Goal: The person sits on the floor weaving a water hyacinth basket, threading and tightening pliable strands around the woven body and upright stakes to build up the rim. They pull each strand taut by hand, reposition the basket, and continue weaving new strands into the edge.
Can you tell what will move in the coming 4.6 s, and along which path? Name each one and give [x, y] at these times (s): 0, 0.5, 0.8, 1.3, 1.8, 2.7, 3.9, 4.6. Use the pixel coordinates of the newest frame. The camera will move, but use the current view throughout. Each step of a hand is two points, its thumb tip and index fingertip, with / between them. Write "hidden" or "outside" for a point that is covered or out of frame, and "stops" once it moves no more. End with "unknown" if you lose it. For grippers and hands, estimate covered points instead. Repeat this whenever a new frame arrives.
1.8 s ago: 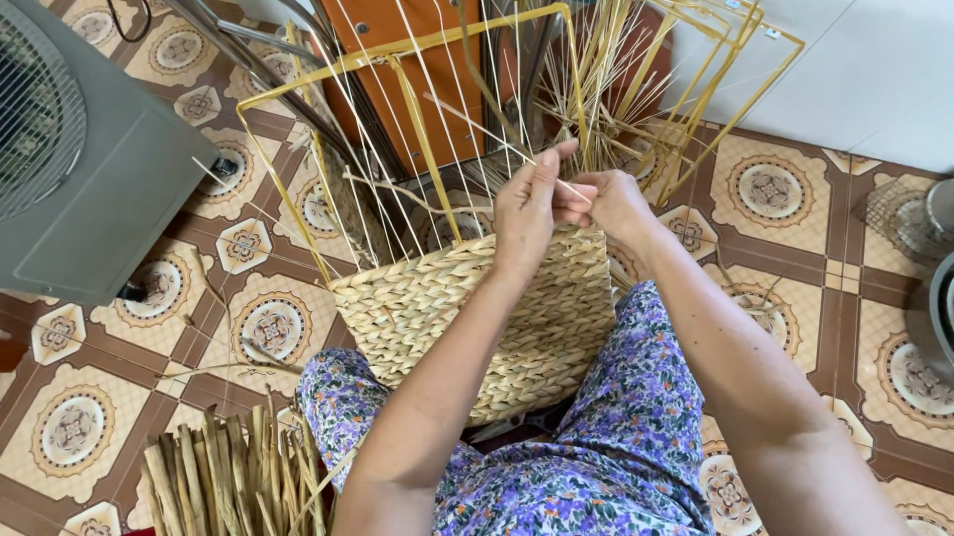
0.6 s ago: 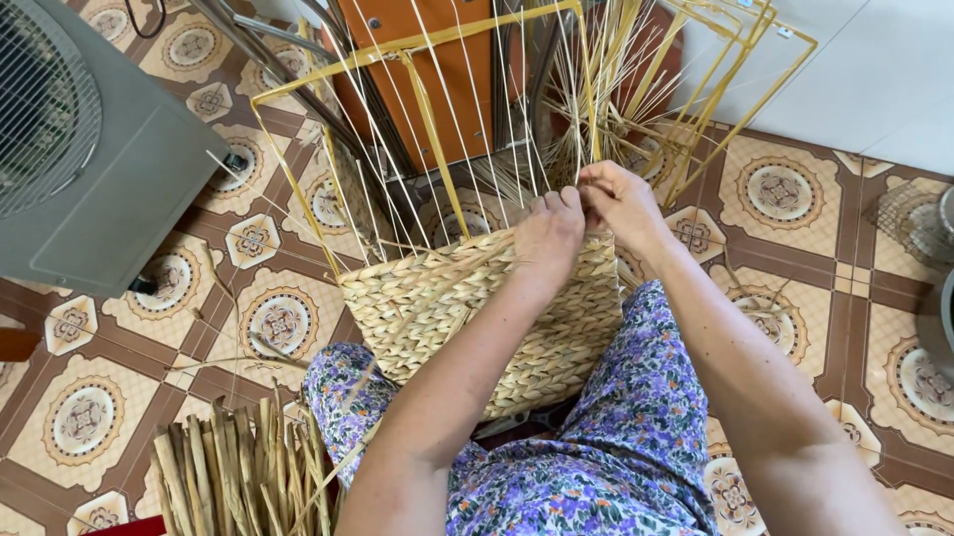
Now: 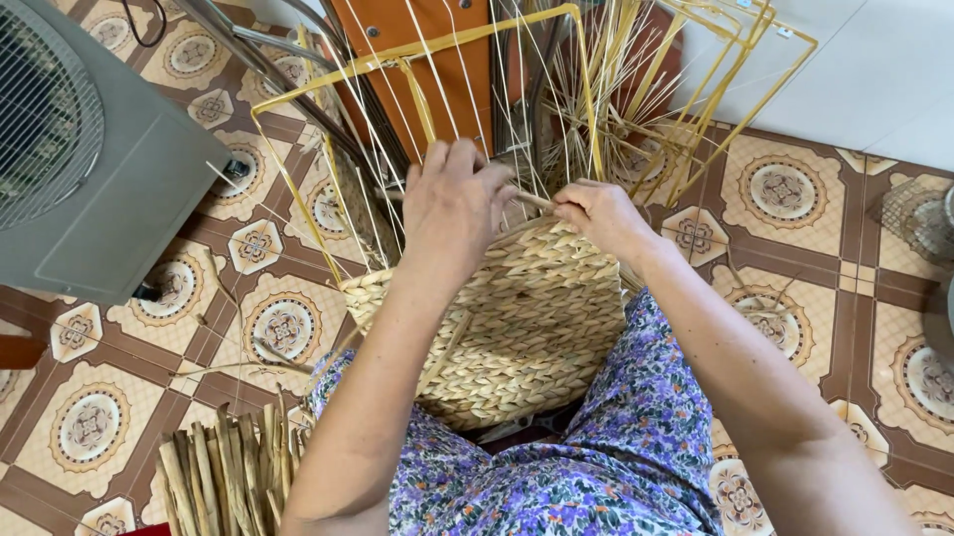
medium water hyacinth strand: [529, 199] [561, 108] [498, 387] [483, 396] [412, 310] [513, 186] hidden [398, 323]
short water hyacinth strand: hidden [496, 79] [471, 141] [430, 240] [441, 226] [431, 249] hidden [551, 131]
left hand: [518, 204]/[511, 197] [557, 201]/[561, 208] [567, 228]/[570, 212] [565, 244]/[542, 224] [540, 220]/[533, 209] [566, 225]/[570, 224] [515, 227]/[509, 223] [531, 200]/[531, 210]
right hand: [557, 212]/[557, 206] [570, 202]/[568, 202] [568, 208]/[555, 207] [563, 203]/[559, 197] [559, 217]/[549, 201] [555, 209]/[549, 208] [542, 228]/[533, 208] [544, 207]/[541, 208]

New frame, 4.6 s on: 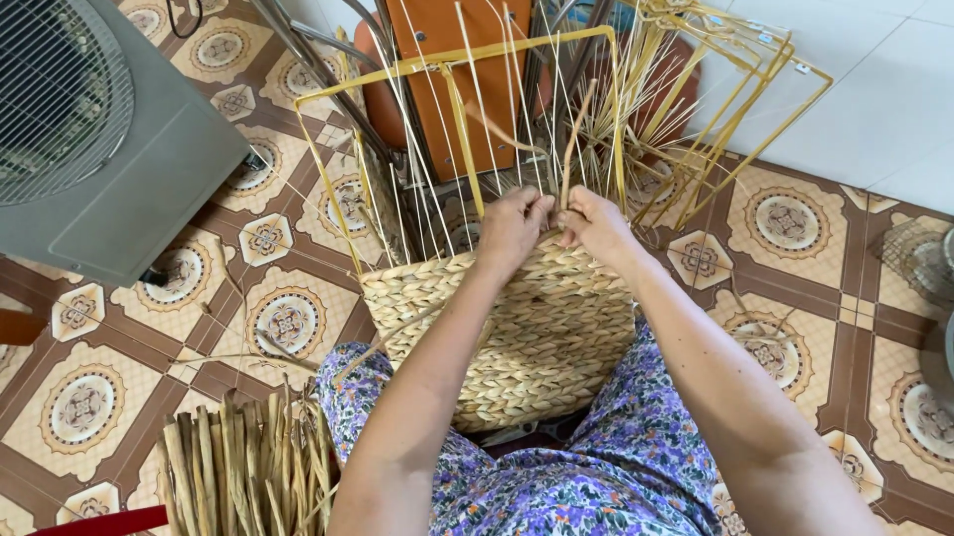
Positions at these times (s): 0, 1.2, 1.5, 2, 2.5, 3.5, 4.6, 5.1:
woven water hyacinth basket on yellow frame: [495, 280] [497, 272] [497, 274] [498, 269] [497, 268] [497, 267] [505, 253] [511, 255]
medium water hyacinth strand: [410, 320] [404, 208] [529, 160] [404, 264] [374, 272] [390, 326] [447, 287] [447, 287]
short water hyacinth strand: [574, 141] hidden hidden hidden hidden [471, 219] [483, 214] [483, 214]
left hand: [549, 207]/[548, 217] [524, 228]/[506, 224] [529, 226]/[526, 205] [494, 237]/[484, 233] [497, 244]/[510, 229] [501, 237]/[498, 206] [266, 403]/[266, 401] [286, 378]/[274, 400]
right hand: [562, 215]/[558, 215] [538, 227]/[533, 220] [549, 219]/[545, 216] [534, 227]/[526, 222] [544, 206]/[536, 202] [524, 232]/[516, 232] [552, 251]/[548, 221] [553, 268]/[543, 238]

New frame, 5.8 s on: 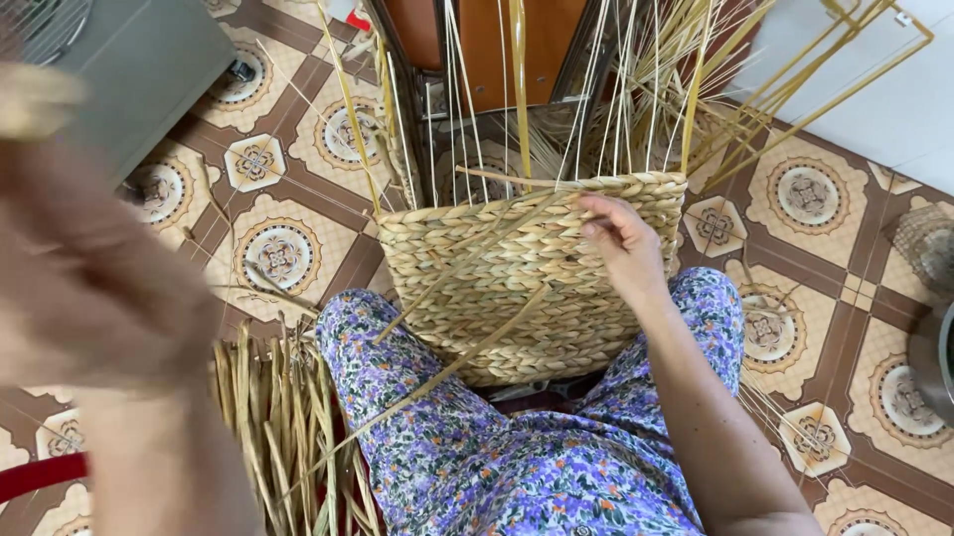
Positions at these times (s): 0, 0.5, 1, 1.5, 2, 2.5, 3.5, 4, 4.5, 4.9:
long water hyacinth strand: hidden [370, 296] [376, 282] [368, 302] [374, 295] [468, 286] [367, 343] [313, 243] [242, 191] [292, 261]
medium water hyacinth strand: [470, 253] [470, 253] [477, 205] [484, 156] [491, 104] [507, 106] [366, 212] [377, 242] [388, 272] [396, 295]
short water hyacinth strand: [514, 179] [478, 168] [479, 153] hidden hidden hidden hidden hidden hidden hidden
right hand: [584, 229]/[578, 200] [575, 180]/[571, 175] [568, 200]/[573, 194] [560, 149]/[565, 153] [539, 179]/[537, 175] [542, 184]/[538, 185] [556, 158]/[545, 144] [510, 188]/[508, 180] [523, 182]/[512, 174] [519, 184]/[506, 172]

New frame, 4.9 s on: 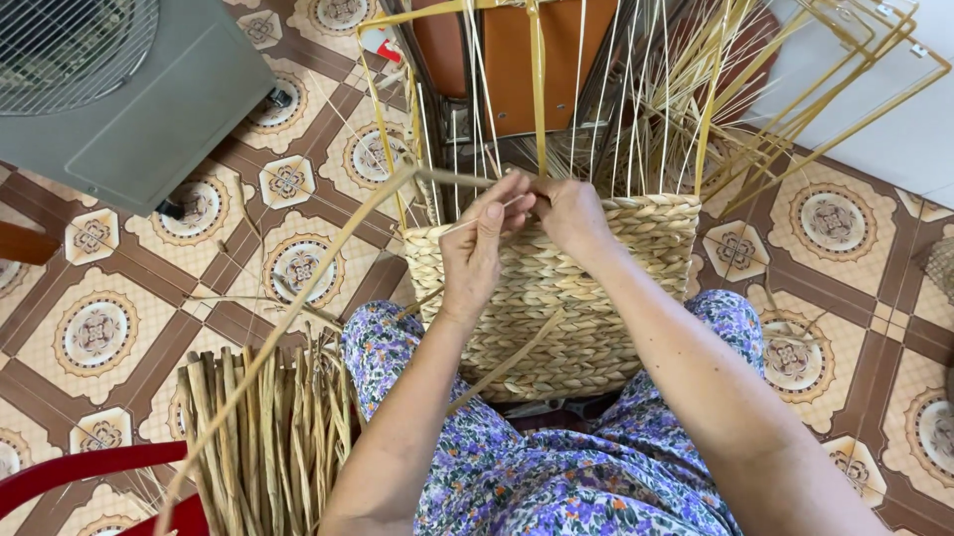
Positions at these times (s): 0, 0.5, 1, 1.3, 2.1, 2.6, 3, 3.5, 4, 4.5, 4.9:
long water hyacinth strand: [320, 268] [359, 289] [364, 292] [369, 383] [370, 283] [365, 294] [508, 163] [482, 244] [432, 317] [370, 290] [367, 272]
water hyacinth strand: [480, 384] [480, 384] [480, 384] [480, 384] [480, 384] [480, 384] [480, 384] [480, 384] [396, 413] [409, 338] [448, 317]
medium water hyacinth strand: [417, 305] hidden hidden hidden [394, 268] [451, 164] [445, 195] [436, 243] [415, 266] stops
left hand: [501, 205]/[514, 181] [496, 219]/[489, 207] [502, 224]/[501, 205] [505, 240]/[508, 218] [496, 233]/[501, 217] [503, 215]/[499, 210] [512, 224]/[511, 214] [471, 241]/[463, 233] [507, 322]/[506, 314] [513, 231]/[518, 212] [513, 228]/[515, 221]
right hand: [541, 201]/[528, 189] [527, 210]/[524, 203] [537, 201]/[533, 197] [537, 204]/[535, 199] [557, 197]/[550, 200] [514, 205]/[511, 205] [518, 209]/[509, 207] [511, 202]/[511, 199] [566, 210]/[551, 202] [536, 218]/[532, 213] [535, 240]/[538, 238]

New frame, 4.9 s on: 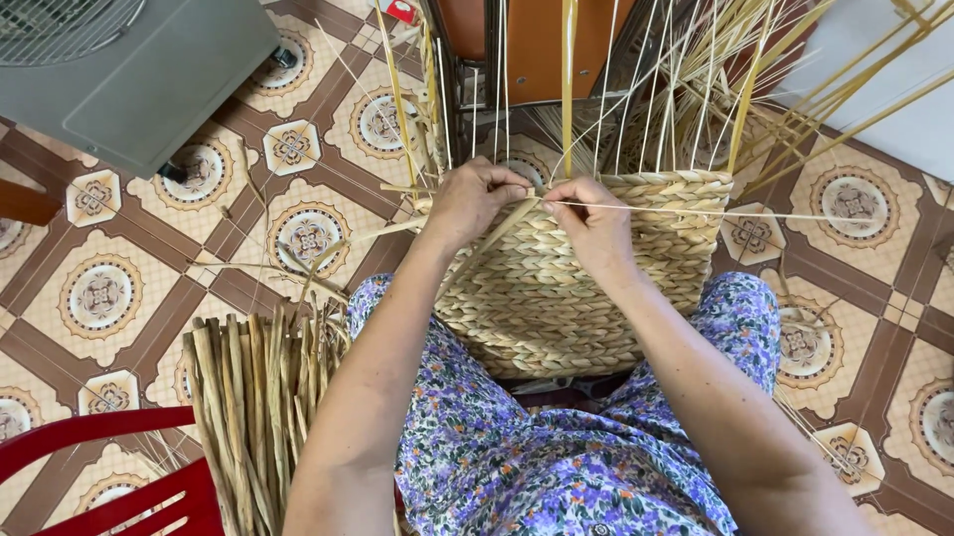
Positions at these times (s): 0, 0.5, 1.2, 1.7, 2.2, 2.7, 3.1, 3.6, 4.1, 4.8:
woven water hyacinth basket on yellow frame: [572, 213] [574, 211] [567, 206] [564, 203] [564, 202] [550, 197] [551, 190] [561, 200] stops
long water hyacinth strand: [373, 234] [380, 199] [371, 224] [372, 238] [365, 233] [359, 229] [360, 240] [348, 188] [412, 180] [349, 264]
water hyacinth strand: [462, 268] [465, 279] [396, 189] [364, 111] [381, 274] [367, 241] [357, 217] hidden hidden hidden
left hand: [524, 192]/[526, 186] [521, 196]/[516, 185] [482, 190]/[490, 172] [496, 172]/[494, 171] [487, 145]/[494, 135] [489, 203]/[464, 169] [471, 182]/[476, 157] [472, 168]/[457, 161] [482, 163]/[478, 155] [461, 183]/[436, 139]
right hand: [546, 205]/[549, 204] [533, 181]/[538, 181] [537, 153]/[529, 156] [513, 173]/[508, 169] [514, 170]/[504, 165] [504, 164]/[499, 159] [508, 150]/[503, 151] [489, 172]/[489, 169] [501, 168]/[496, 157] [485, 183]/[481, 182]

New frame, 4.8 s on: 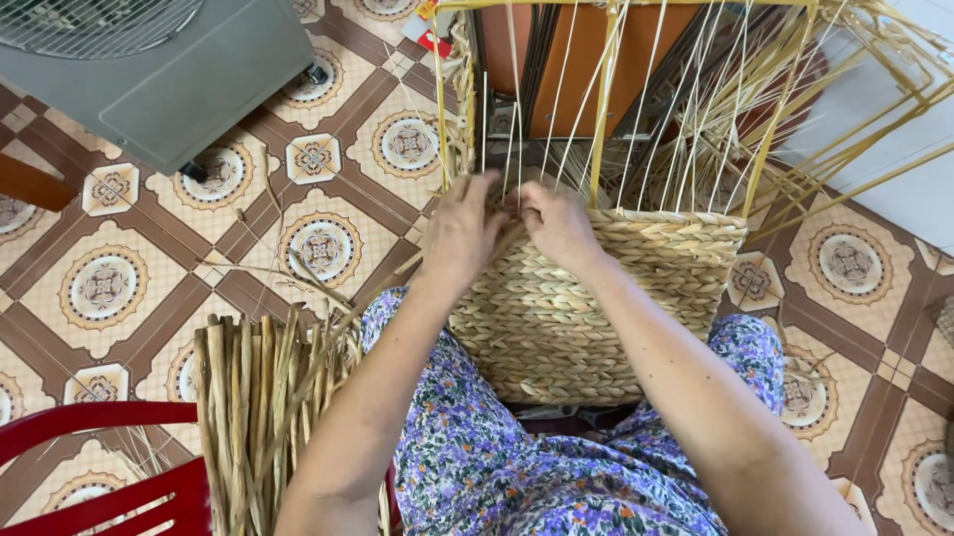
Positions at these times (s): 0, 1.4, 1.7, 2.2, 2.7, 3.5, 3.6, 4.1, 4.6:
long water hyacinth strand: [388, 280] [332, 239] [346, 278] [366, 266] [392, 221] [386, 262] [383, 261] [373, 266] [334, 241]
water hyacinth strand: hidden hidden [485, 237] [423, 247] [361, 257] hidden hidden hidden hidden
left hand: [504, 214]/[486, 171] [510, 216]/[510, 201] [472, 232]/[462, 219] [463, 216]/[466, 201] [484, 194]/[491, 206] [488, 239]/[480, 202] [483, 225]/[471, 184] [471, 240]/[462, 217] [466, 206]/[449, 199]
right hand: [522, 217]/[518, 215] [515, 211]/[509, 210] [505, 211]/[507, 210] [501, 223]/[498, 209] [504, 206]/[503, 200] [500, 215]/[502, 226] [499, 221]/[498, 227] [490, 210]/[495, 207] [473, 213]/[475, 212]

